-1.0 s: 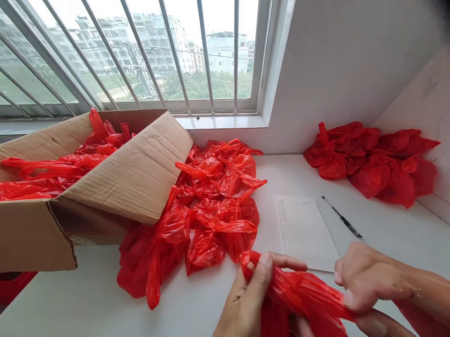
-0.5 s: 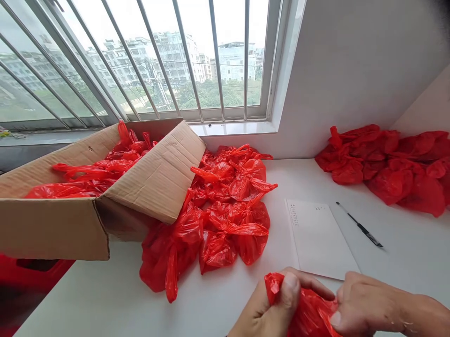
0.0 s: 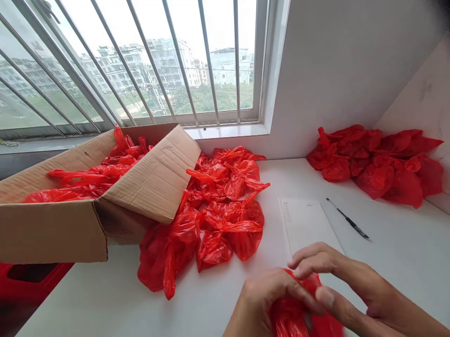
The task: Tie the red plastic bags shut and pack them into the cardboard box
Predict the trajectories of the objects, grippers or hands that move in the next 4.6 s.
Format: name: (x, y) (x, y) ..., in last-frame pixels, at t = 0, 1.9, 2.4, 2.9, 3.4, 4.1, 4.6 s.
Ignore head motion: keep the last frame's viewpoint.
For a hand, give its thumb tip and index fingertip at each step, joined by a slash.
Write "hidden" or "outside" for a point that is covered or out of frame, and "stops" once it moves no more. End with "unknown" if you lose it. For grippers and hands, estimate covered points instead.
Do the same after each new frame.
red plastic bag: (302, 309) (288, 279) (283, 280) (283, 279) (286, 287) (298, 296) hidden
left hand: outside/(323, 324) (289, 305)/(289, 270) (283, 299)/(284, 270) (285, 299)/(284, 268) (286, 309)/(283, 273) (292, 312)/(287, 286) unknown
right hand: (310, 288)/(291, 279) (309, 282)/(291, 261) (304, 298)/(288, 264) (299, 297)/(286, 260) (306, 302)/(292, 267) (317, 282)/(303, 266) (328, 270)/(319, 257)

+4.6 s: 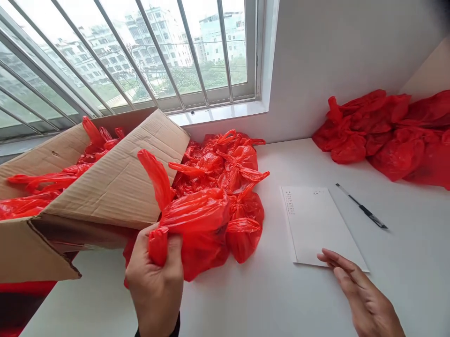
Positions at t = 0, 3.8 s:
right hand: (338, 273)/(326, 255) (254, 181)/(250, 167)

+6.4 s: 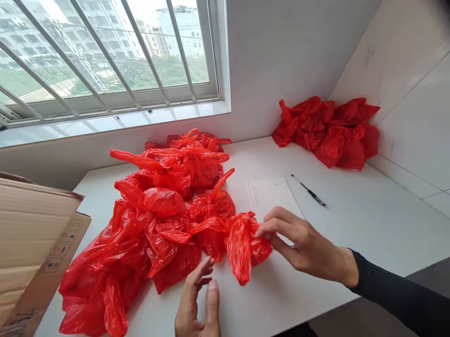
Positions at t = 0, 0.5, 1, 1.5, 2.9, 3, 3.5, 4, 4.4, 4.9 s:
red plastic bag: (246, 242) (250, 279) (253, 280) (255, 277) (255, 276) (255, 275) (246, 269) (244, 281) (244, 287) (249, 276)
left hand: (210, 282)/(208, 264) (238, 275)/(233, 251) (227, 271)/(229, 275) (227, 278)/(231, 287) (240, 257)/(240, 264) (237, 259)/(238, 263) (227, 257)/(225, 245) (216, 279)/(216, 265) (236, 284)/(234, 263) (210, 283)/(211, 277)
right hand: (270, 236)/(259, 239) (254, 281)/(239, 265) (269, 258)/(259, 261) (271, 244)/(267, 247) (254, 261)/(248, 264) (255, 263)/(251, 267) (262, 266)/(257, 229) (260, 249)/(253, 252) (245, 267)/(243, 262) (271, 232)/(274, 239)

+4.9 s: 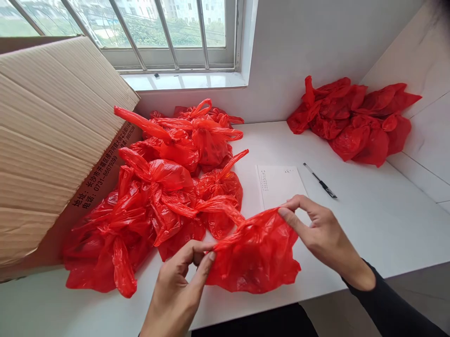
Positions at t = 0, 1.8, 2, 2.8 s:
red plastic bag: (253, 253) (219, 262) (220, 263) (243, 257)
right hand: (281, 213)/(282, 221) (281, 257)/(261, 259) (279, 289)/(263, 295) (258, 245)/(247, 242)

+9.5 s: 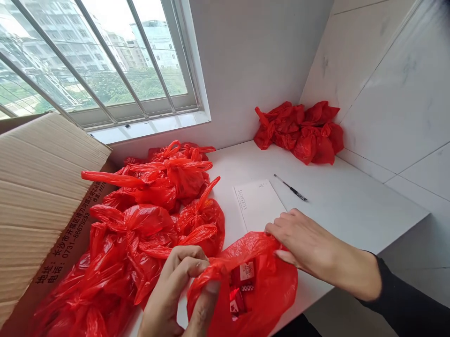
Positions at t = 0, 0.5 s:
red plastic bag: (246, 286) (235, 272)
right hand: (277, 245)/(265, 235) (271, 218)/(250, 208)

